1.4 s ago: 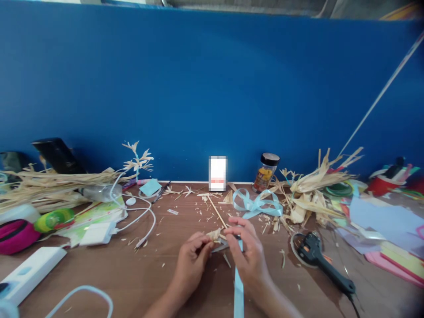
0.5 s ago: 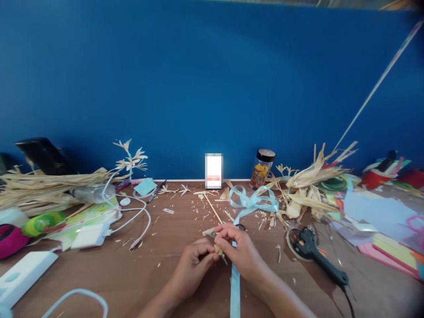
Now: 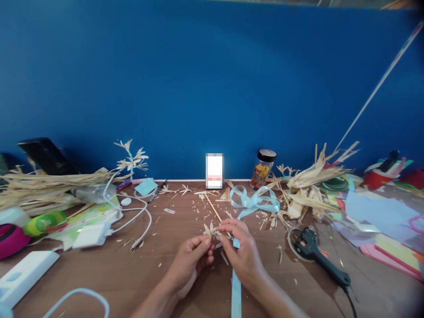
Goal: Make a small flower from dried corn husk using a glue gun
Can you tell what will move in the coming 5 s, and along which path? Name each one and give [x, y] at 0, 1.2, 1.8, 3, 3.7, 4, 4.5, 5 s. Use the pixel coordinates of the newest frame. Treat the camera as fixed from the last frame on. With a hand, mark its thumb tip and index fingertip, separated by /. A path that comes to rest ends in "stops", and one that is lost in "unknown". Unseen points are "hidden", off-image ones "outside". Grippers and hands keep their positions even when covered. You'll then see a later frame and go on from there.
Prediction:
black hot glue gun: [313, 249] [313, 249] [313, 249] [313, 249] [313, 249] [317, 248] [340, 240] [253, 231]
right hand: [224, 236]/[219, 231] [221, 237]/[218, 239] [221, 236]/[220, 234] [220, 240]/[218, 240] [323, 267]/[320, 253] [332, 266]/[324, 252] [346, 256]/[335, 246] [257, 246]/[250, 245]

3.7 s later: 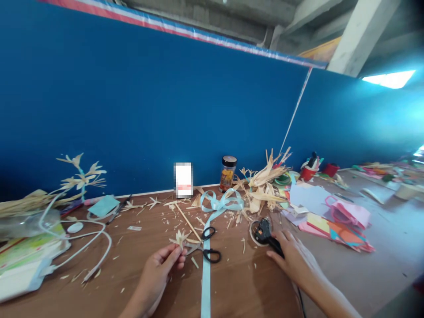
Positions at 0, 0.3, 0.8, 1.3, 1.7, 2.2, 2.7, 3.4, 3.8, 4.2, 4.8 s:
small corn husk flower: [180, 239] [180, 239] [180, 239] [175, 237] [176, 236] [181, 241] [184, 245] [184, 244] [182, 245] [177, 242] [167, 236]
black hot glue gun: [268, 236] [269, 234] [278, 222] [214, 230] [215, 225] [202, 224] [204, 229] [204, 230] [204, 234] [213, 230] [210, 230]
left hand: [182, 249]/[184, 246] [182, 248]/[185, 247] [182, 249]/[184, 247] [178, 246]/[183, 247] [177, 245]/[180, 244] [183, 249]/[187, 250] [186, 253]/[189, 262] [186, 253]/[190, 263] [185, 254]/[186, 261] [180, 250]/[179, 258] [171, 242]/[172, 246]
right hand: [273, 248]/[271, 238] [279, 245]/[274, 235] [282, 234]/[277, 229] [218, 241]/[213, 242] [208, 240]/[209, 242] [189, 242]/[195, 236] [192, 247]/[197, 237] [191, 250]/[196, 241] [192, 250]/[198, 240] [198, 242]/[201, 241] [198, 241]/[203, 238]

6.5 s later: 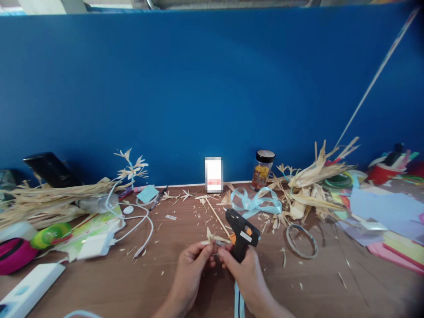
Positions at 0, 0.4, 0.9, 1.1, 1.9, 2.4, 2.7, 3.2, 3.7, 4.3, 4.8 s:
small corn husk flower: [210, 238] [210, 238] [215, 243] [218, 245] [219, 245] [222, 248] [217, 241] [218, 243] [216, 245] [216, 240] [220, 245]
black hot glue gun: [243, 232] [245, 230] [246, 232] [248, 234] [249, 232] [252, 231] [253, 231] [250, 234] [244, 241] [252, 238] [247, 240]
left hand: [212, 247]/[216, 249] [213, 247]/[214, 246] [214, 251]/[215, 257] [212, 253]/[215, 260] [216, 254]/[220, 260] [214, 255]/[221, 260] [211, 250]/[215, 259] [213, 254]/[218, 258] [215, 255]/[216, 264] [215, 249]/[217, 254] [220, 253]/[222, 262]
right hand: [220, 248]/[224, 251] [223, 244]/[225, 248] [222, 249]/[222, 251] [223, 249]/[224, 250] [224, 248]/[225, 249] [226, 244]/[228, 246] [227, 243]/[228, 245] [227, 245]/[227, 248] [223, 252]/[222, 257] [227, 245]/[226, 243] [228, 246]/[226, 244]

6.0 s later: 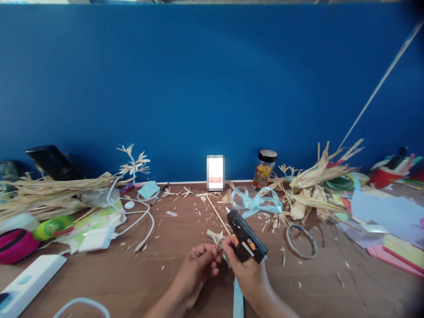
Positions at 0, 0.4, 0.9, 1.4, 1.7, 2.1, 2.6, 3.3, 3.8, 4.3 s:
left hand: [219, 248]/[220, 253] [216, 246]/[218, 250] [218, 248]/[219, 252] [217, 248]/[218, 248] [217, 247]/[219, 249] [221, 249]/[222, 255] [217, 247]/[218, 251] [218, 249]/[218, 246] [217, 247]/[218, 242] [220, 250]/[221, 253]
right hand: [227, 243]/[225, 247] [227, 243]/[225, 247] [230, 242]/[229, 236] [227, 242]/[225, 249] [229, 243]/[227, 239] [226, 246]/[226, 242] [226, 245]/[225, 248] [228, 244]/[228, 245] stops

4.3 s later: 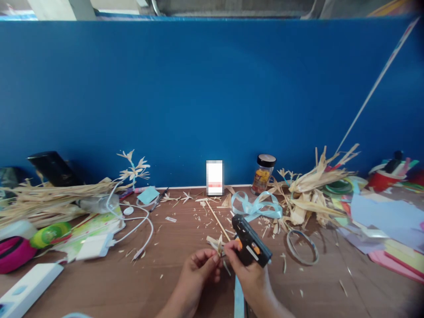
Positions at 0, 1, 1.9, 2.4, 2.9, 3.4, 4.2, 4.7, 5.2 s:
small corn husk flower: [219, 246] [198, 232] [194, 229] [196, 229] [197, 228] [194, 228] stops
black hot glue gun: [250, 242] [243, 245] [225, 246] [224, 247] [224, 245] [225, 245] [246, 235] [233, 241] [221, 247]
left hand: [220, 257]/[221, 260] [201, 242]/[201, 240] [197, 239]/[196, 238] [198, 240]/[197, 238] [198, 240]/[198, 237] [195, 239]/[196, 238] [194, 238]/[192, 235] [194, 238]/[193, 238] [196, 238]/[196, 243]
right hand: [229, 247]/[228, 250] [236, 260]/[229, 265] [225, 258]/[220, 262] [224, 257]/[221, 261] [224, 257]/[221, 257] [227, 259]/[224, 266] [243, 248]/[235, 262] [228, 255]/[226, 257] [226, 257]/[224, 275]

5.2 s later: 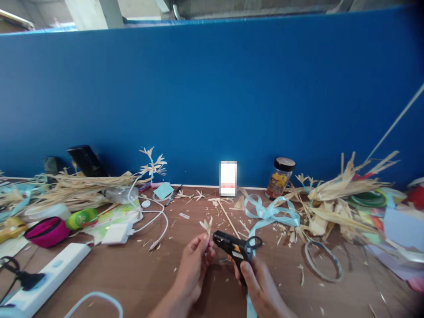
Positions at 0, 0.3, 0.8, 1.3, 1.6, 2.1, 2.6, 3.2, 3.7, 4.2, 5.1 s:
small corn husk flower: [207, 227] [210, 228] [210, 227] [209, 226] [210, 227] [207, 226] [208, 226] [208, 227] [209, 227] [205, 225] [221, 235]
black hot glue gun: [236, 249] [236, 248] [235, 249] [234, 249] [235, 249] [234, 249] [234, 249] [233, 250] [233, 250] [239, 247] [330, 265]
left hand: [210, 236]/[210, 242] [210, 237]/[211, 242] [210, 237]/[211, 242] [210, 236]/[211, 241] [210, 237]/[212, 241] [209, 236]/[209, 240] [210, 238]/[210, 241] [209, 237]/[210, 239] [210, 237]/[212, 241] [208, 236]/[207, 237] [220, 244]/[220, 248]
right hand: [242, 260]/[238, 277] [241, 259]/[238, 275] [239, 259]/[236, 272] [239, 260]/[233, 266] [239, 259]/[233, 261] [239, 260]/[232, 260] [239, 259]/[232, 259] [238, 259]/[232, 260] [238, 258]/[232, 260] [244, 258]/[238, 275] [341, 287]/[342, 277]

